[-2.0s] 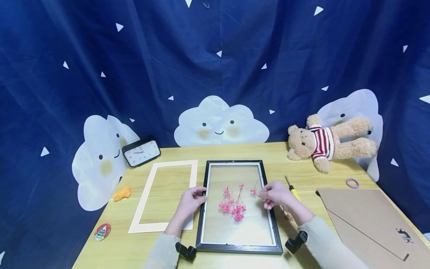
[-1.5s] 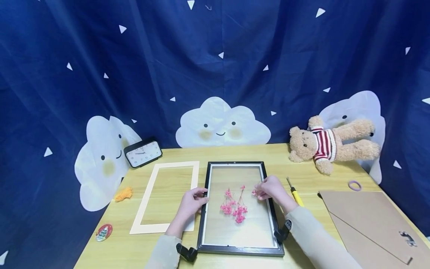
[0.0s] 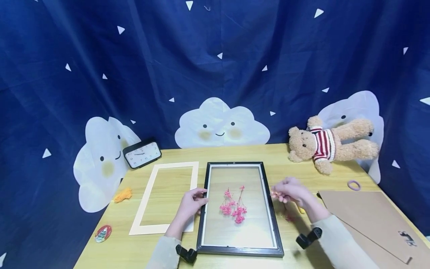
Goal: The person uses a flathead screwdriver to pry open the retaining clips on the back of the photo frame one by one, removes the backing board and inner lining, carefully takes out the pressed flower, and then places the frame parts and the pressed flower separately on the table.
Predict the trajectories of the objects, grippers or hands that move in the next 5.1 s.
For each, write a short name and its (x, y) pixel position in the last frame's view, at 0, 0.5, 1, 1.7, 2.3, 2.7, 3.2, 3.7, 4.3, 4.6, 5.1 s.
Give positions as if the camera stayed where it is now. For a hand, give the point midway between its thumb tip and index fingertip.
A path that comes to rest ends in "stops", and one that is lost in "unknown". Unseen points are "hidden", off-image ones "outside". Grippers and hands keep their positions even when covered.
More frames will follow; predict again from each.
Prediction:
small pink flower sprig: (274, 194) (291, 213) (294, 218) hidden hidden hidden hidden hidden hidden hidden hidden
large pink flower sprig with long stem: (239, 211) (239, 211) (239, 211) (239, 211) (238, 213) (237, 214) (240, 214) (262, 208) (300, 221) (298, 227) (296, 229)
right hand: (271, 193) (291, 211) (294, 217) (263, 198) (242, 203) (238, 208) (243, 208) (266, 201) (302, 215) (297, 219) (287, 209)

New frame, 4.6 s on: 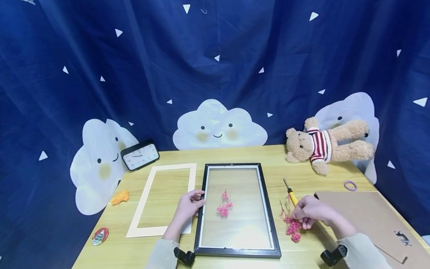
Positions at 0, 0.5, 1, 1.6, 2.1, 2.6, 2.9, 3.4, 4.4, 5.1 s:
medium pink flower sprig: (224, 205) (224, 205) (224, 205) (224, 205) (224, 206) (228, 207) (242, 204) (275, 206) (289, 216) hidden
right hand: (294, 220) (284, 210) (245, 198) (231, 198) (227, 206) (231, 203) (244, 200) (280, 204) (290, 208) (265, 195)

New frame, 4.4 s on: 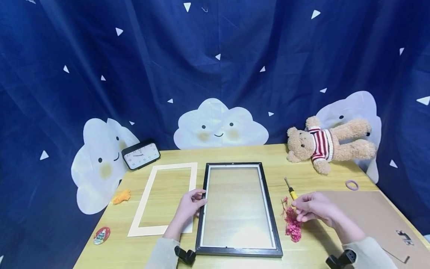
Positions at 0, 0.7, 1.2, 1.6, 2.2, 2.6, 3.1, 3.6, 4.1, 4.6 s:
right hand: (292, 207) (266, 195) (266, 196) (262, 191) (264, 187) (263, 184) (262, 187) (262, 191) stops

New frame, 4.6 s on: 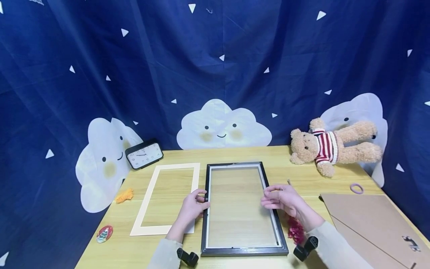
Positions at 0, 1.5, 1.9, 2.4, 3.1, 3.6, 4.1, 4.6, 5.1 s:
clear plastic sheet: (239, 205) (267, 201) (248, 203) (215, 205) (189, 208) (188, 203) (161, 218) (157, 222) hidden
left hand: (207, 199) (206, 198) (204, 192) (184, 200) (154, 207) (156, 201) (125, 220) (122, 228) unknown
right hand: (263, 195) (294, 196) (282, 195) (244, 202) (238, 209) (247, 208) (267, 198) (269, 198) unknown

